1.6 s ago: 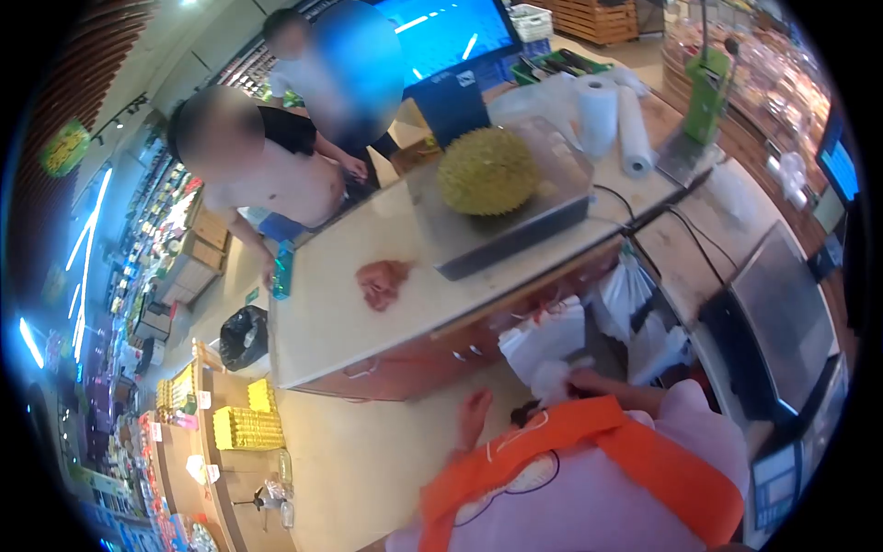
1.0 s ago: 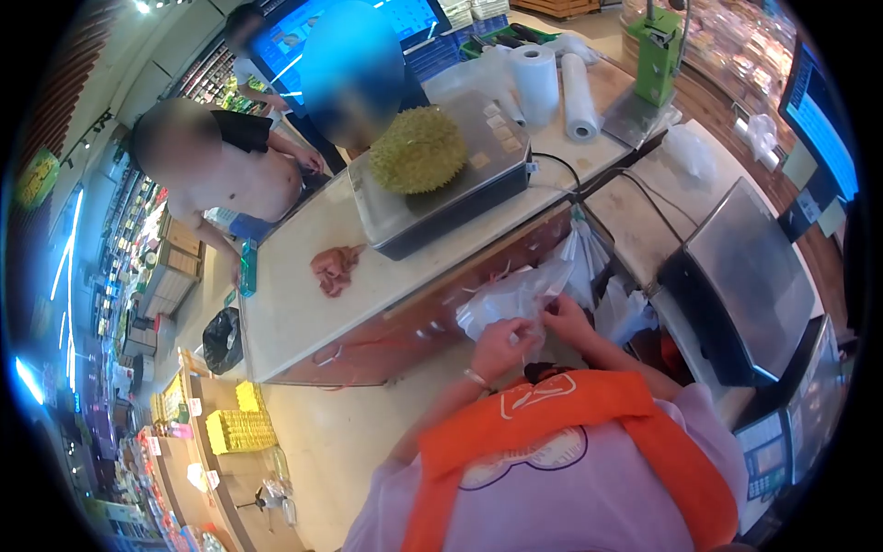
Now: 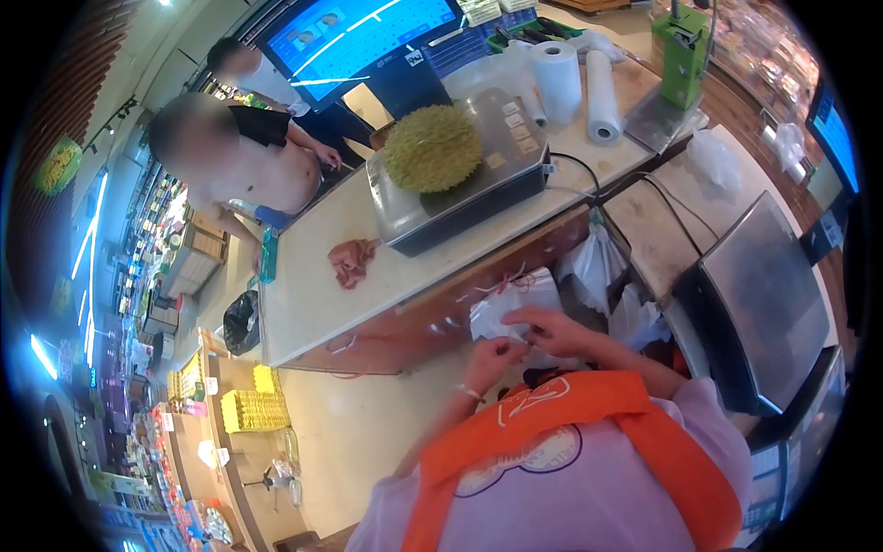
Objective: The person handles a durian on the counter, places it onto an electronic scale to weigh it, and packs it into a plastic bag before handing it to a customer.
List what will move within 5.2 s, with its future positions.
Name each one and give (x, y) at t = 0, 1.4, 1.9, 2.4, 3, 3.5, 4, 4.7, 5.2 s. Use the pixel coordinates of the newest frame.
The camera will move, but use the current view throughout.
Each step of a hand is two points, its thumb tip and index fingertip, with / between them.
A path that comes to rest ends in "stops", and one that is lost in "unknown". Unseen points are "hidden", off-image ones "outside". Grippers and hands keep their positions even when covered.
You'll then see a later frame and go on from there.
translucent plastic bag: (513, 328) (406, 309) (412, 290) (415, 282) (355, 280) (372, 305) (345, 297) (446, 221) (418, 159)
left hand: (524, 348)/(522, 351) (407, 309)/(400, 311) (379, 295)/(370, 295) (372, 267)/(372, 263) (329, 229)/(331, 221) (354, 305)/(369, 271) (332, 271)/(339, 264) (366, 202)/(373, 196) (345, 139)/(351, 125)
right hand: (528, 337)/(510, 323) (418, 315)/(416, 311) (446, 251)/(448, 240) unknown

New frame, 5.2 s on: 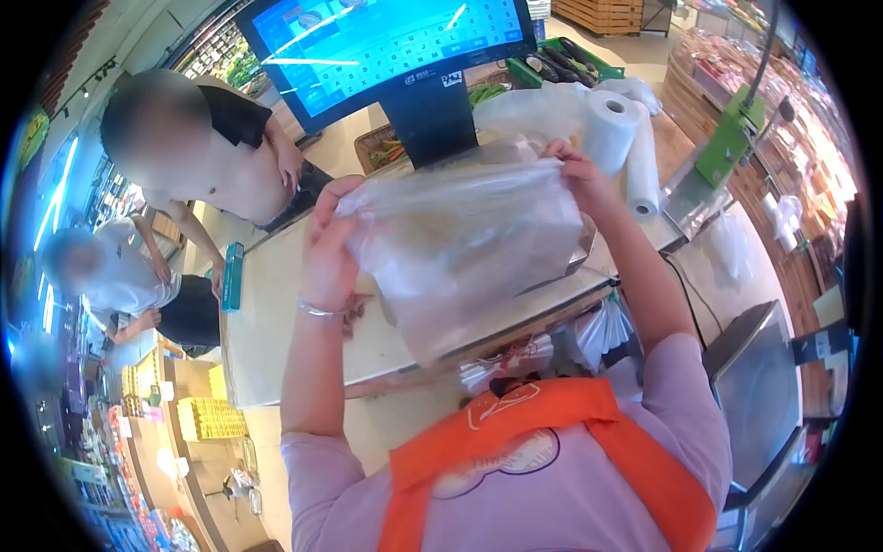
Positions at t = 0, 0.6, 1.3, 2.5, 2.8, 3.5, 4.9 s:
green spiky durian: (444, 221) (444, 221) (444, 221) (444, 221) (476, 222) (478, 174) (459, 197)
translucent plastic bag: (462, 251) (470, 227) (458, 217) (469, 221) (471, 206) (479, 172) (436, 184)
left hand: (363, 211)/(373, 189) (361, 175)/(362, 155) (387, 273)/(392, 255) (452, 294)/(449, 292) (431, 263)/(426, 262) (411, 215)/(390, 192) (339, 103)/(341, 81)
right hand: (557, 165)/(541, 152) (516, 137)/(511, 137) (547, 201)/(532, 190) (530, 278)/(533, 270) (530, 260)/(529, 257) (555, 111)/(553, 114) (612, 236)/(614, 234)

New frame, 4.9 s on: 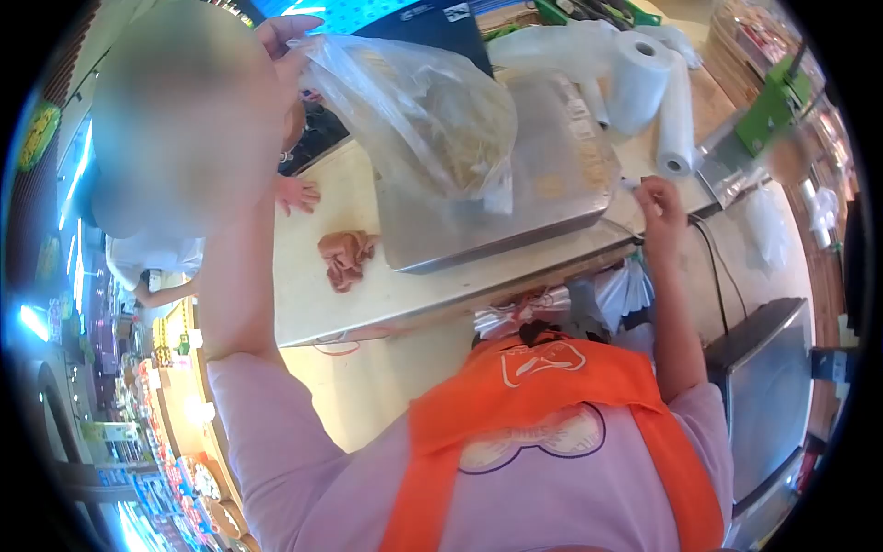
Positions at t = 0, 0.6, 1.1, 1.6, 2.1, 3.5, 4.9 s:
green spiky durian: (455, 135) (256, 252) (234, 272) (234, 275) (232, 277) (253, 271) (253, 271)
translucent plastic bag: (425, 121) (251, 245) (239, 268) (237, 270) (237, 271) (256, 266) (251, 233)
small white price label: (631, 182) (330, 134) (302, 149) (309, 150) (295, 159) hidden hidden
left hand: (313, 47)/(313, 25) (187, 217)/(180, 208) (196, 246)/(197, 238) (187, 247)/(191, 244) (181, 252)/(184, 247) (184, 238)/(185, 231) (175, 205)/(183, 197)
right hand: (635, 190)/(637, 188) (335, 133)/(335, 129) (302, 147)/(306, 144) (311, 147)/(317, 146) (295, 165)/(302, 158) (210, 257)/(199, 241) unknown

